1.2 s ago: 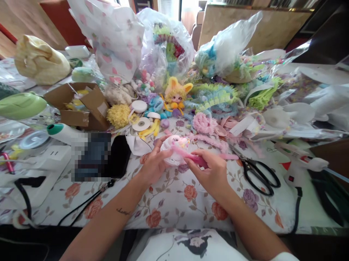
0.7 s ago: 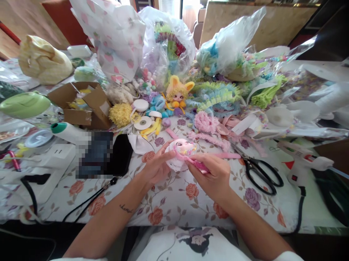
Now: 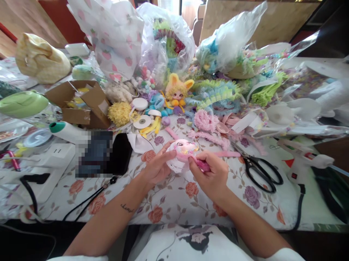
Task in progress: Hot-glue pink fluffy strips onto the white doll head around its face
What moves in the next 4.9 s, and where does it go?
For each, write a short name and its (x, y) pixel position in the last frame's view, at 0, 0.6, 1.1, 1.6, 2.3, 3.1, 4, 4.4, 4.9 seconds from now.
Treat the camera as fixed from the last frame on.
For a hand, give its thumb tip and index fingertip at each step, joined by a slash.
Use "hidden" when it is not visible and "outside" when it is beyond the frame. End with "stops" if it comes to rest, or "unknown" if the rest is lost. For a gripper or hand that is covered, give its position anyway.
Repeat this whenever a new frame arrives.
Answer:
white doll head: (181, 154) (181, 156) (180, 157) (181, 157) (183, 160) (184, 160) (184, 162) (186, 160) (188, 157)
left hand: (177, 151)/(179, 140) (184, 164)/(182, 145) (185, 161)/(182, 146) (184, 163)/(183, 147) (185, 165)/(188, 151) (182, 164)/(189, 147) (176, 158)/(183, 147) (177, 154)/(185, 144) (179, 149)/(186, 143)
right hand: (192, 159)/(196, 167) (190, 165)/(192, 172) (191, 162)/(196, 171) (192, 161)/(200, 170) (190, 163)/(210, 166) (189, 164)/(199, 158) (190, 170)/(186, 149) (191, 168)/(189, 146) (192, 160)/(192, 145)

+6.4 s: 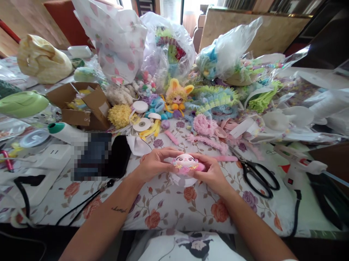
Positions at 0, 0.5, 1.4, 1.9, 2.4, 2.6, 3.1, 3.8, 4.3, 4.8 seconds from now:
white doll head: (185, 167) (185, 169) (185, 173) (186, 175) (187, 164) (185, 164) (184, 165) (187, 170) (186, 173) (191, 159)
pink fluffy strip: (197, 167) (197, 168) (198, 170) (198, 171) (198, 164) (197, 166) (197, 168) (199, 170) (199, 171) (202, 156)
left hand: (181, 171)/(186, 155) (176, 168)/(183, 157) (176, 171)/(183, 159) (177, 174)/(183, 162) (184, 175)/(187, 149) (185, 169)/(188, 150) (184, 172)/(187, 154) (178, 168)/(187, 157) (178, 168)/(186, 159) (178, 152)/(182, 143)
right hand: (188, 171)/(185, 157) (189, 173)/(183, 158) (190, 177)/(184, 159) (191, 179)/(182, 164) (188, 166)/(187, 152) (187, 169)/(186, 151) (187, 173)/(185, 154) (191, 176)/(186, 156) (191, 178)/(185, 158) (195, 159)/(192, 147)

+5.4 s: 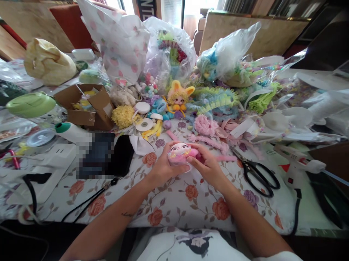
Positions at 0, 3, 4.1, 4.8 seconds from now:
white doll head: (181, 154) (166, 145) stops
pink fluffy strip: (190, 154) (149, 143) (149, 146) (150, 146)
white hot glue gun: (301, 164) (266, 155) (202, 155) (203, 155)
left hand: (191, 167)/(182, 145) (162, 136)/(170, 135) (167, 140)/(165, 133) (167, 140)/(164, 132)
right hand: (188, 156)/(186, 146) (242, 171)/(240, 170) (191, 167)/(192, 172) (193, 167)/(196, 174)

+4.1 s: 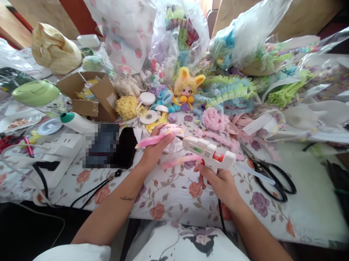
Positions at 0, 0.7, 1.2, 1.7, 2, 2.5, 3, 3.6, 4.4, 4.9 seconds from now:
white doll head: (170, 136) (170, 137) (170, 137) (171, 137) (171, 138) (171, 139) (172, 140) (172, 141) (171, 142) (167, 145)
pink fluffy strip: (153, 140) (153, 140) (153, 140) (153, 139) (153, 138) (153, 138) (153, 138) (154, 136) (152, 135) (156, 133)
left hand: (172, 134)/(170, 127) (172, 134)/(169, 126) (172, 135)/(170, 126) (171, 135)/(170, 128) (170, 133)/(171, 129) (170, 134)/(169, 131) (172, 133)/(171, 133) (167, 130)/(174, 131) (166, 131)/(173, 131) (163, 130)/(169, 132)
right hand: (196, 164)/(197, 170) (199, 165)/(202, 173) (198, 165)/(201, 174) (199, 165)/(202, 174) (201, 163)/(204, 172) (201, 163)/(204, 173) (202, 164)/(204, 171) (205, 164)/(208, 172) (204, 165)/(209, 179) (203, 167)/(203, 177)

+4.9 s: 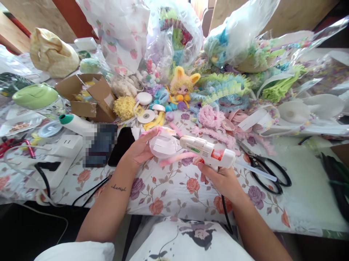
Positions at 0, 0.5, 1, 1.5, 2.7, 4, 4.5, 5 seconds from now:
white doll head: (164, 143) (163, 144) (162, 145) (161, 145) (161, 144) (161, 144) (157, 136) (152, 132)
white hot glue gun: (209, 151) (207, 151) (208, 152) (210, 152) (209, 153) (208, 154) (342, 166) (338, 167)
left hand: (159, 128)/(166, 130) (160, 130)/(166, 131) (160, 130)/(166, 132) (159, 129)/(165, 130) (157, 128)/(164, 130) (157, 128)/(164, 129) (149, 122)/(159, 122) (143, 119)/(154, 118)
right hand: (198, 162)/(199, 173) (198, 163)/(201, 172) (199, 164)/(202, 173) (199, 165)/(202, 173) (199, 165)/(202, 173) (199, 164)/(197, 171) (300, 169)/(294, 169) (312, 182)/(322, 196)

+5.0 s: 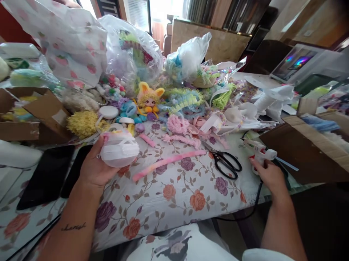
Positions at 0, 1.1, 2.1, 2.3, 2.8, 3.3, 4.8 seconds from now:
white doll head: (120, 147) (161, 157) (160, 161) (157, 162) (151, 149) (145, 149) (150, 162)
pink fluffy strip: hidden (139, 155) (145, 159) (142, 168) (152, 158) (152, 158) (166, 163)
white hot glue gun: (261, 150) (257, 159) stops
left hand: (107, 135)/(121, 132) (121, 191)/(128, 178) (143, 158)/(150, 144) (141, 172)/(154, 145) (152, 161)/(147, 138) (153, 162)/(143, 136) (151, 180)/(156, 148)
right hand: (252, 164)/(260, 173) (158, 172)/(162, 149) (164, 180)/(167, 147) (164, 181)/(165, 151) (163, 164)/(169, 150) (159, 167)/(159, 161) (165, 163)/(165, 164)

